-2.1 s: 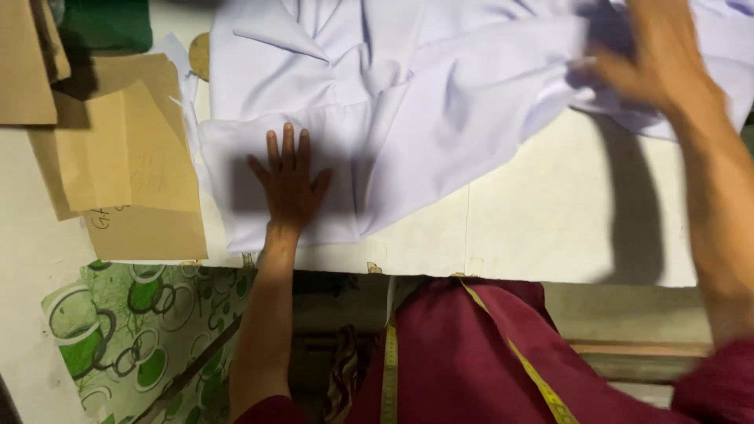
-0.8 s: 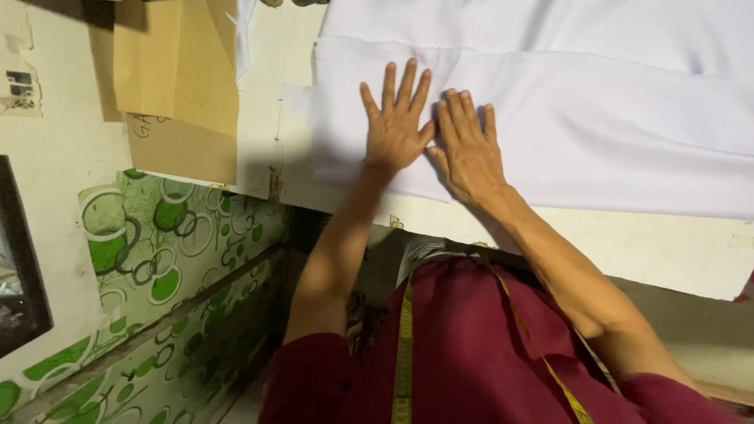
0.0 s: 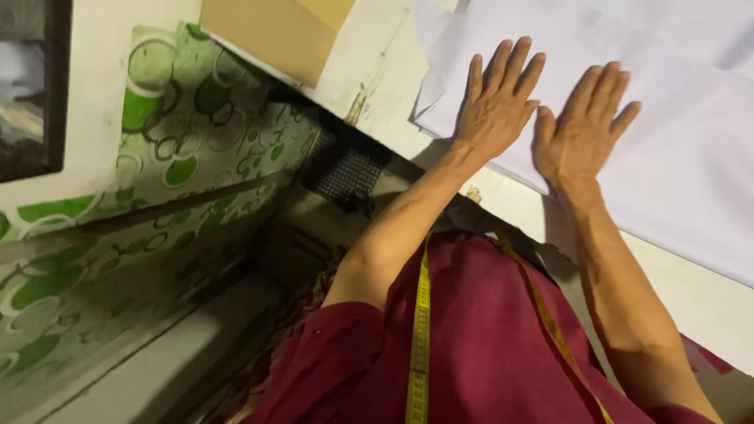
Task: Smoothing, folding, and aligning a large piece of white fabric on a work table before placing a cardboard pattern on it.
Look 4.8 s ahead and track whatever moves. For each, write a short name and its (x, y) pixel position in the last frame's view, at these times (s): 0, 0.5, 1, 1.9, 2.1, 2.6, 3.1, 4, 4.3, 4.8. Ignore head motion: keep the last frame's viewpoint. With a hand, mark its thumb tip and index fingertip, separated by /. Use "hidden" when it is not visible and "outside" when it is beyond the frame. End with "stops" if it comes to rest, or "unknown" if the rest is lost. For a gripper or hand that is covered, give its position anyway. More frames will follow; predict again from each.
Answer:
large white fabric: (636, 82) (630, 119) (609, 127) (601, 120) (600, 119) (641, 95) (711, 90) outside (751, 114) (747, 99)
left hand: (540, 102)/(541, 55) (458, 123)/(459, 82) (453, 147)/(468, 146) (460, 143)/(460, 146) (457, 145)/(454, 151) (459, 158)/(454, 157) (485, 78)/(479, 71) outside (580, 61)/(599, 76) outside
right hand: (545, 106)/(600, 69) (528, 121)/(575, 81) (493, 147)/(525, 99) (486, 162)/(484, 151) (479, 165)/(475, 157) (479, 162)/(484, 156) (510, 118)/(540, 70) (516, 127)/(549, 78) (523, 120)/(549, 82) (517, 127)/(553, 77)

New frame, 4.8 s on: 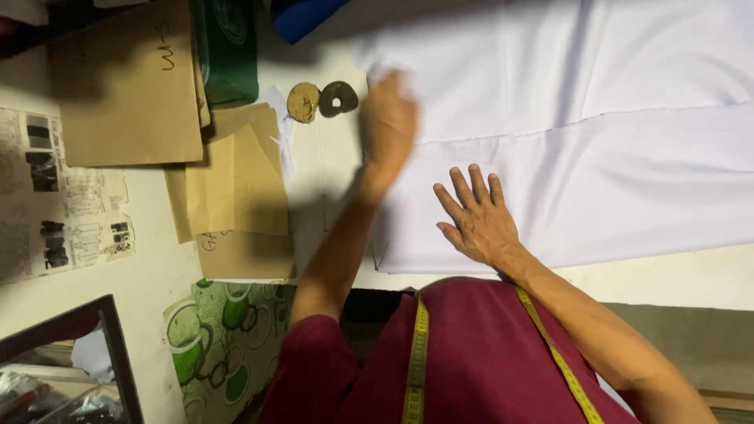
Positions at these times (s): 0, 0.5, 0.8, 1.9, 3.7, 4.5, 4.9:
large white fabric: (571, 130) (532, 149) (507, 183) (515, 215) (531, 183) (531, 183) (490, 165)
yellow ruler: hidden hidden hidden hidden (471, 62) (593, 148) (536, 147)
left hand: (398, 96)/(406, 76) (477, 185)/(478, 147) (426, 184)/(410, 151) (457, 228)/(437, 196) (493, 217)/(442, 201) (497, 209)/(448, 194) (495, 206)/(455, 186)
right hand: (441, 226)/(437, 186) (439, 228)/(444, 183) (440, 230)/(438, 189) (460, 205)/(457, 179) (565, 5)/(604, 9) (594, 152)/(572, 134) (510, 157)/(493, 143)

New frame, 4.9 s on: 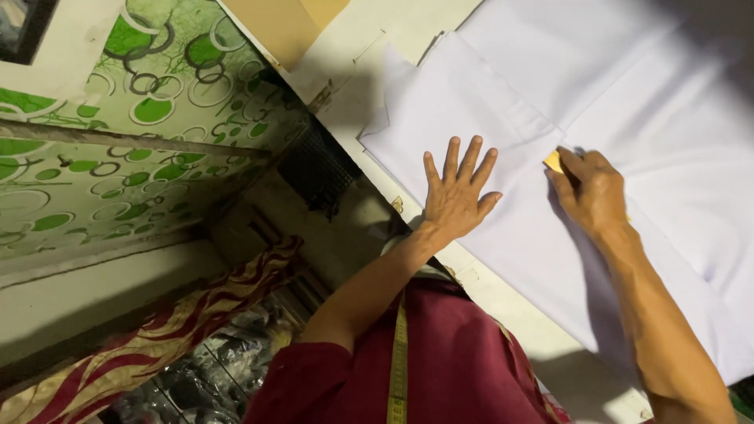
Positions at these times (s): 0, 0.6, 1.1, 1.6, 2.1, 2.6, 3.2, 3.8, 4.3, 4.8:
large white fabric: (583, 141) (561, 118) (589, 127) (586, 179) (575, 241) (452, 215) (410, 247) stops
curved tan cardboard pattern: (324, 9) (324, 9) (324, 9) (324, 9) (324, 9) (324, 9) (324, 9) (324, 9) (347, 56) (449, 155)
yellow ruler: (583, 183) (573, 171) (600, 167) outside hidden hidden hidden hidden hidden hidden
left hand: (501, 195)/(494, 150) (500, 194)/(491, 149) (494, 196)/(488, 151) (495, 196)/(488, 153) (460, 187)/(469, 154) (441, 184)/(448, 150) (374, 151)/(383, 122) outside (296, 26)/(300, 18) (389, 133)/(393, 130)
right hand: (555, 172)/(556, 150) (545, 157)/(553, 158) (570, 154)/(576, 128) outside/(734, 122) (490, 177)/(525, 137) (432, 206)/(467, 173) (431, 211)/(459, 177) (431, 217)/(461, 182) (449, 186)/(473, 172) (509, 205)/(478, 187)

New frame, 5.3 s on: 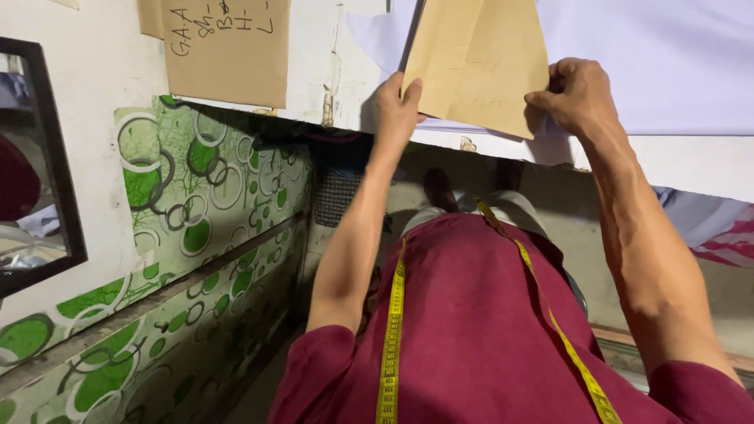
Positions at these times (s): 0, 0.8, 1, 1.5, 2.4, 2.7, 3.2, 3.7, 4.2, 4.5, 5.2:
curved tan cardboard pattern: (477, 65) (468, 62) (471, 60) (471, 59) (468, 63) (462, 64) (472, 60) (475, 48) (465, 61) stops
left hand: (417, 79)/(409, 94) (415, 99)/(388, 110) (413, 100)/(384, 110) (404, 105)/(387, 115) (408, 105)/(395, 120) (408, 105)/(392, 121) (406, 106)/(397, 118) (480, 122)/(485, 86) (502, 137)/(508, 107) (506, 136)/(512, 112) (508, 124)/(516, 115)
right hand: (531, 99)/(542, 94) (509, 64)/(513, 85) (455, 125)/(458, 83) (457, 127)/(452, 88) (460, 126)/(461, 84) (457, 123)/(466, 84) (454, 127)/(463, 82) (471, 123)/(466, 83) (528, 139)/(532, 122) (543, 137)/(541, 136) (546, 143)/(540, 137)

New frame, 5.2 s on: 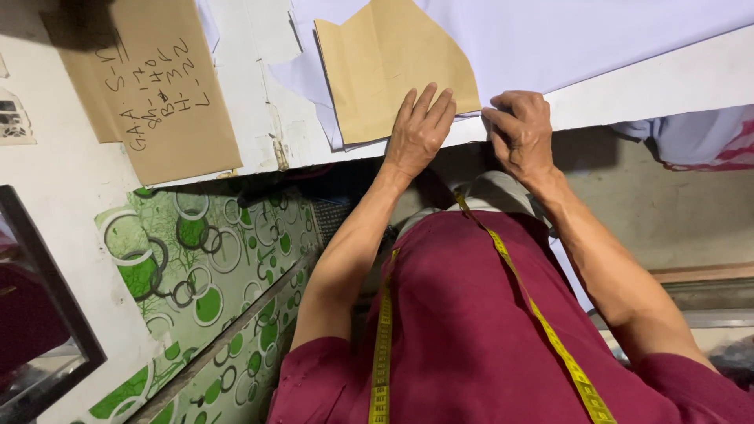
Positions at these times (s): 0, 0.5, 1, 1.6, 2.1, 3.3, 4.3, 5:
large white fabric: (542, 41) (542, 41) (542, 41) (496, 14) (498, 3) (514, 15) (470, 77) (476, 73)
curved tan cardboard pattern: (395, 71) (396, 70) (385, 70) (392, 67) (393, 65) (398, 67) (501, 28) (501, 28)
left hand: (449, 113)/(453, 102) (447, 118)/(457, 105) (388, 130)/(395, 105) (345, 125)/(318, 111) (321, 76)/(329, 84) (351, 99)/(338, 110) (344, 107)/(334, 116) (345, 107)/(336, 119)
right hand: (491, 119)/(483, 116) (485, 123)/(484, 102) (465, 130)/(461, 108) (462, 107)/(479, 98) (466, 107)/(487, 84) (477, 95)/(487, 94) (403, 195)/(391, 157) (418, 158)/(451, 115)

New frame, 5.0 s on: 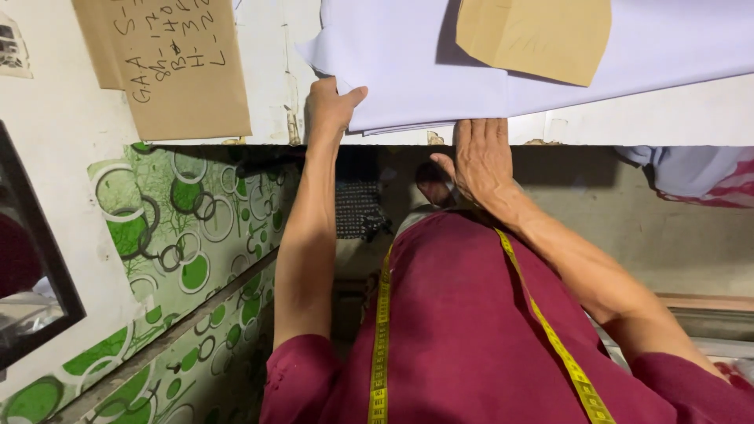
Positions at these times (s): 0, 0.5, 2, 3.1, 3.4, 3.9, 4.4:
large white fabric: (501, 77) (491, 81) (496, 81) (541, 45) (545, 15) outside outside
left hand: (364, 90)/(354, 102) (365, 91)/(356, 98) (370, 115)/(340, 109) (407, 94)/(393, 65) (437, 97)/(404, 57) (451, 95)/(421, 54) (455, 93)/(424, 48)
right hand: (430, 154)/(469, 115) (443, 159)/(458, 118) (446, 160)/(455, 115) (440, 52)/(465, 4) (432, 15)/outside (455, 12)/outside outside

